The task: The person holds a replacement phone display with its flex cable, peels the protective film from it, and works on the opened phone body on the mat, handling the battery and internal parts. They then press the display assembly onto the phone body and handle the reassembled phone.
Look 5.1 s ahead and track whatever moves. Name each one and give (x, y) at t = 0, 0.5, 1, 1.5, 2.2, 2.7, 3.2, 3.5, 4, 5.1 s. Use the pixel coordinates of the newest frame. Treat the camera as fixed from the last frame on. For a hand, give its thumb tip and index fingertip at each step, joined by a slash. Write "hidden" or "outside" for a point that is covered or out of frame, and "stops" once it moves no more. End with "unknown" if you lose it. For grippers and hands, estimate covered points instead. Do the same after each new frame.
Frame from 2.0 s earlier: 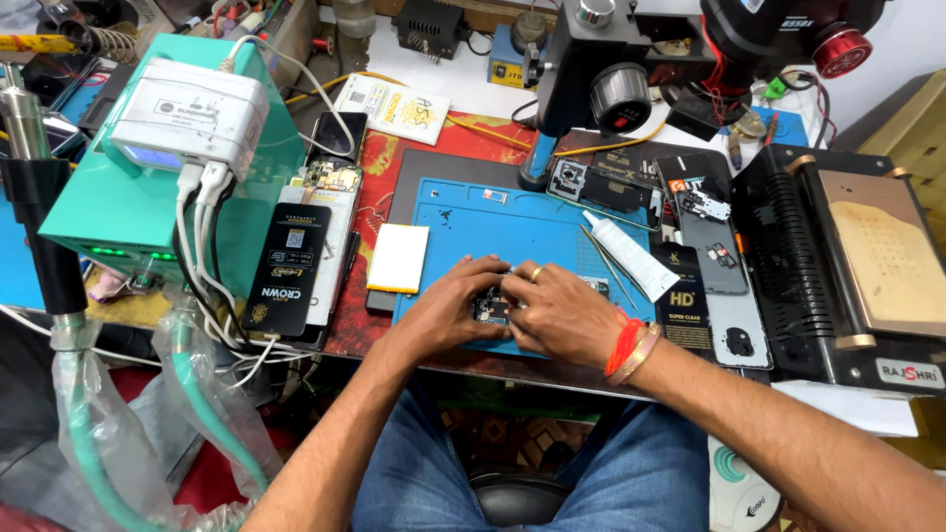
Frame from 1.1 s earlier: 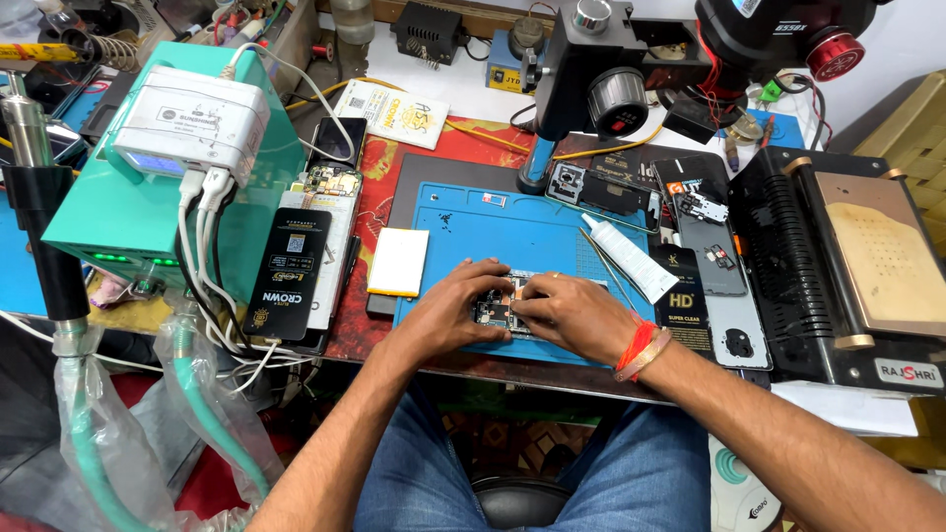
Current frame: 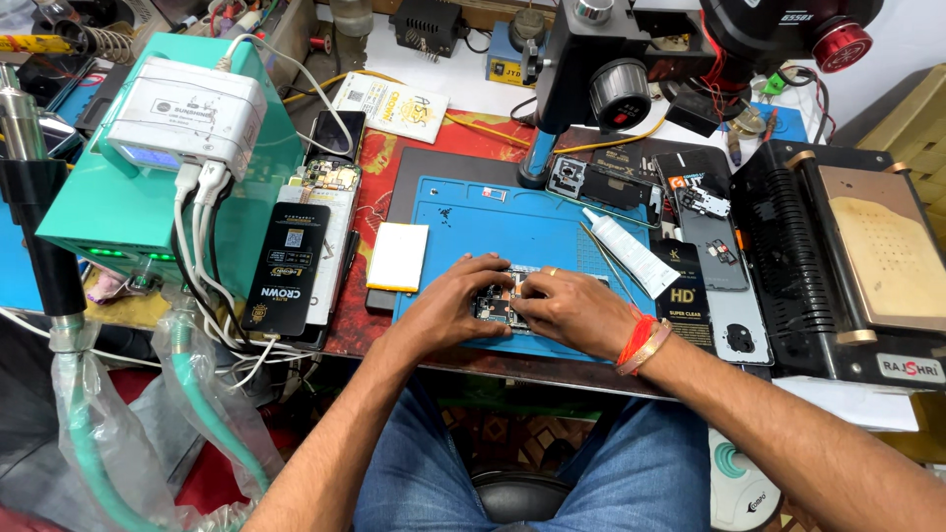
left hand: (526, 336)/(532, 271) (525, 338)/(531, 272) (526, 336)/(532, 274) (526, 337)/(532, 271) (519, 330)/(530, 265) (519, 338)/(524, 280) (526, 314)/(527, 298) (527, 309)/(523, 297) (523, 311)/(523, 296) (505, 327)/(514, 267)
right hand: (515, 321)/(500, 302) (515, 321)/(503, 303) (511, 322)/(499, 305) (515, 323)/(499, 303) (506, 332)/(521, 321) (544, 320)/(531, 297) (591, 331)/(566, 315) (581, 328)/(548, 311) (558, 326)/(527, 311) (518, 329)/(520, 317)

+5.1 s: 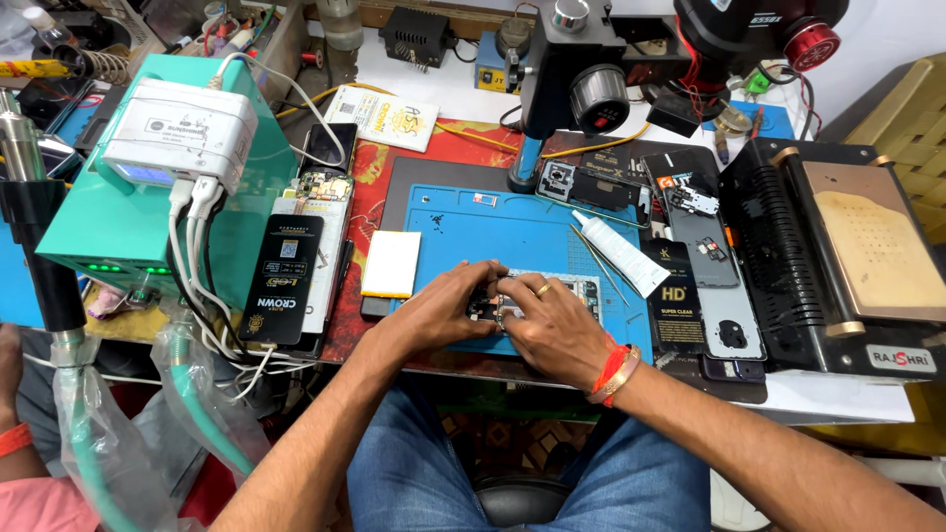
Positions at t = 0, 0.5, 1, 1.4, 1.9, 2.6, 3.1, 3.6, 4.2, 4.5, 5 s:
phone battery with yellow edges: (390, 265) (390, 265) (390, 265) (390, 265) (390, 265) (390, 265) (390, 265) (390, 265) (438, 257) (566, 283) (592, 269)
left hand: (499, 329)/(507, 270) (494, 331)/(501, 295) (517, 313)/(521, 290) (522, 311)/(529, 296) (526, 327)/(532, 295) (516, 328)/(532, 299) (516, 324)/(530, 282) (480, 278)/(468, 230) (446, 283)/(434, 258) (539, 270)/(542, 262) (504, 308)/(504, 264)
right hand: (512, 331)/(513, 320) (537, 339)/(515, 312) (540, 341)/(542, 328) (542, 342)/(543, 320) (543, 345)/(547, 325) (562, 352)/(553, 336) (563, 352)/(554, 335) (559, 350)/(556, 322) (561, 332)/(567, 277) (580, 301)/(573, 278) (609, 282)/(609, 268)

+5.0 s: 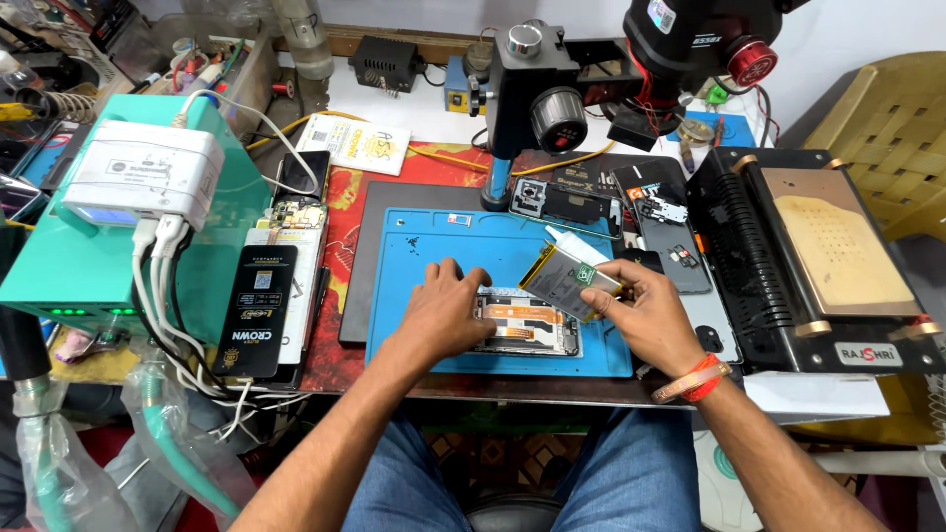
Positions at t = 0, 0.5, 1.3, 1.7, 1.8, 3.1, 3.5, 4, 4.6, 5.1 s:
phone battery with yellow edges: (568, 282) (564, 283) (554, 300) (527, 316) (526, 317) (518, 327) stops
left hand: (486, 326)/(483, 282) (480, 327)/(489, 287) (502, 308)/(509, 286) (496, 294)/(509, 282) (497, 292)/(511, 279) (503, 300)/(509, 287) (505, 301)/(511, 288) (499, 319)/(516, 283) (506, 351)/(508, 307) (496, 343)/(505, 302)
right hand: (585, 294)/(585, 281) (579, 295)/(580, 281) (578, 302)/(571, 284) (547, 312)/(542, 296) (545, 312)/(541, 296) (531, 338)/(520, 302) (532, 342)/(521, 317) (512, 370)/(519, 320) (519, 357)/(523, 306) (530, 347)/(527, 298)

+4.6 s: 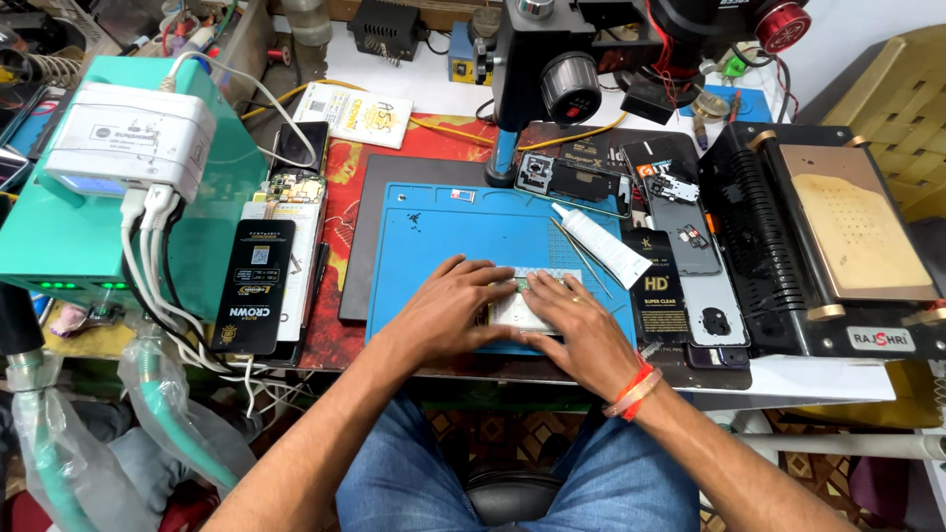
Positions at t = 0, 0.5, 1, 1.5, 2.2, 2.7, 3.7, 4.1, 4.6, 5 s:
left hand: (510, 331)/(512, 287) (500, 323)/(509, 282) (488, 348)/(477, 232) (489, 345)/(476, 232) (488, 344)/(475, 232) (489, 345)/(474, 231) (488, 345)/(472, 233) (490, 340)/(479, 235) (478, 342)/(477, 240) (473, 336)/(472, 237)
right hand: (523, 337)/(528, 286) (535, 327)/(532, 278) (513, 317)/(501, 285) (505, 307)/(486, 287) (484, 285)/(492, 279) (508, 297)/(490, 283) (499, 299)/(492, 296) (551, 340)/(548, 248) (561, 347)/(562, 252) (551, 345)/(552, 251)

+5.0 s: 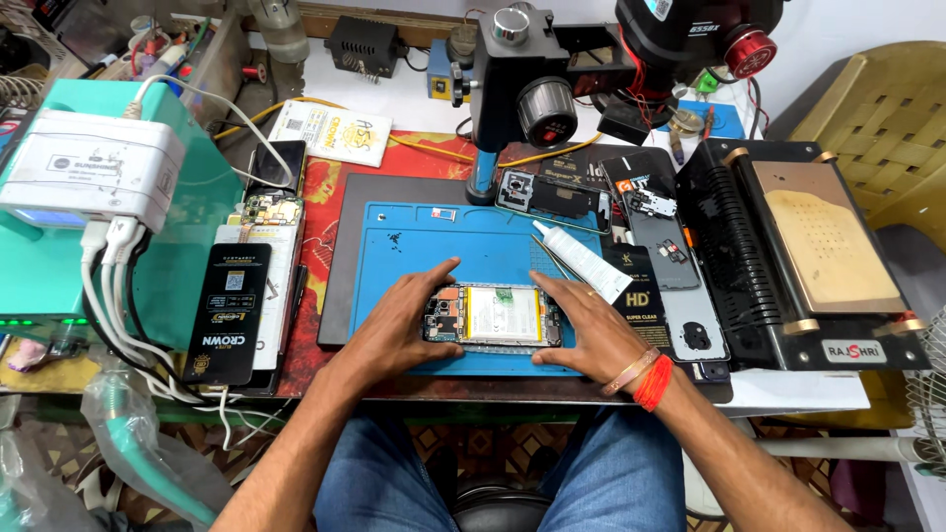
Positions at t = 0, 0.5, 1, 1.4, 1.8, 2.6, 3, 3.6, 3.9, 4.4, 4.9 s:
phone frame with black sheet and camera cutout: (550, 199) (552, 199) (562, 196) (578, 216) (508, 252) (532, 242) (503, 267) (500, 278) (486, 275) (488, 305) (491, 306)
left hand: (458, 358)/(454, 257) (462, 355)/(450, 259) (465, 354)/(451, 259) (463, 334)/(442, 254) (416, 257)/(443, 239) (475, 286)/(489, 262) (437, 281)/(448, 263) (443, 289)/(446, 265) (443, 293)/(455, 261) (448, 320)/(437, 268) (460, 326)/(446, 273)
right hand: (536, 364)/(535, 269) (588, 237)/(588, 214) (603, 212)/(609, 211) (629, 248)/(631, 247) (573, 298)/(579, 290) (573, 292)/(555, 293) (563, 315)/(566, 303) (498, 306)/(504, 292) (479, 297)/(476, 296) (457, 325)/(463, 326) (460, 326)/(464, 327)

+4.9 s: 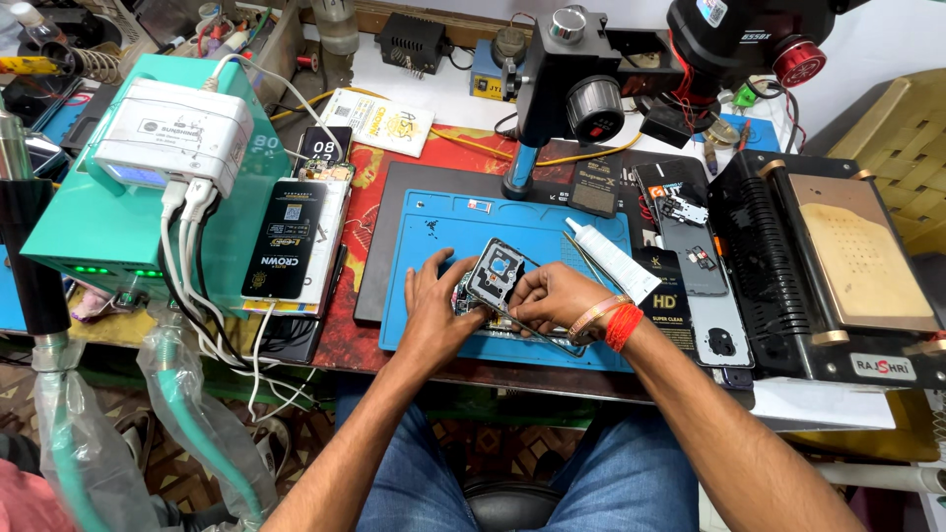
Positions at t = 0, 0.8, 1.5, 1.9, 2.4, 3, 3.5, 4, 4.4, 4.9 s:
left hand: (488, 315)/(479, 263) (485, 320)/(473, 262) (481, 323)/(464, 257) (462, 338)/(451, 254) (461, 338)/(455, 271) (471, 339)/(470, 293) (467, 340)/(469, 303) stops
right hand: (492, 311)/(495, 314) (489, 314)/(493, 315) (538, 330)/(550, 256) (559, 343)/(555, 265) (561, 345)/(546, 269) (560, 347)/(547, 272) (564, 354)/(563, 270) (564, 350)/(568, 272) (565, 355)/(570, 265) (562, 364)/(564, 280)

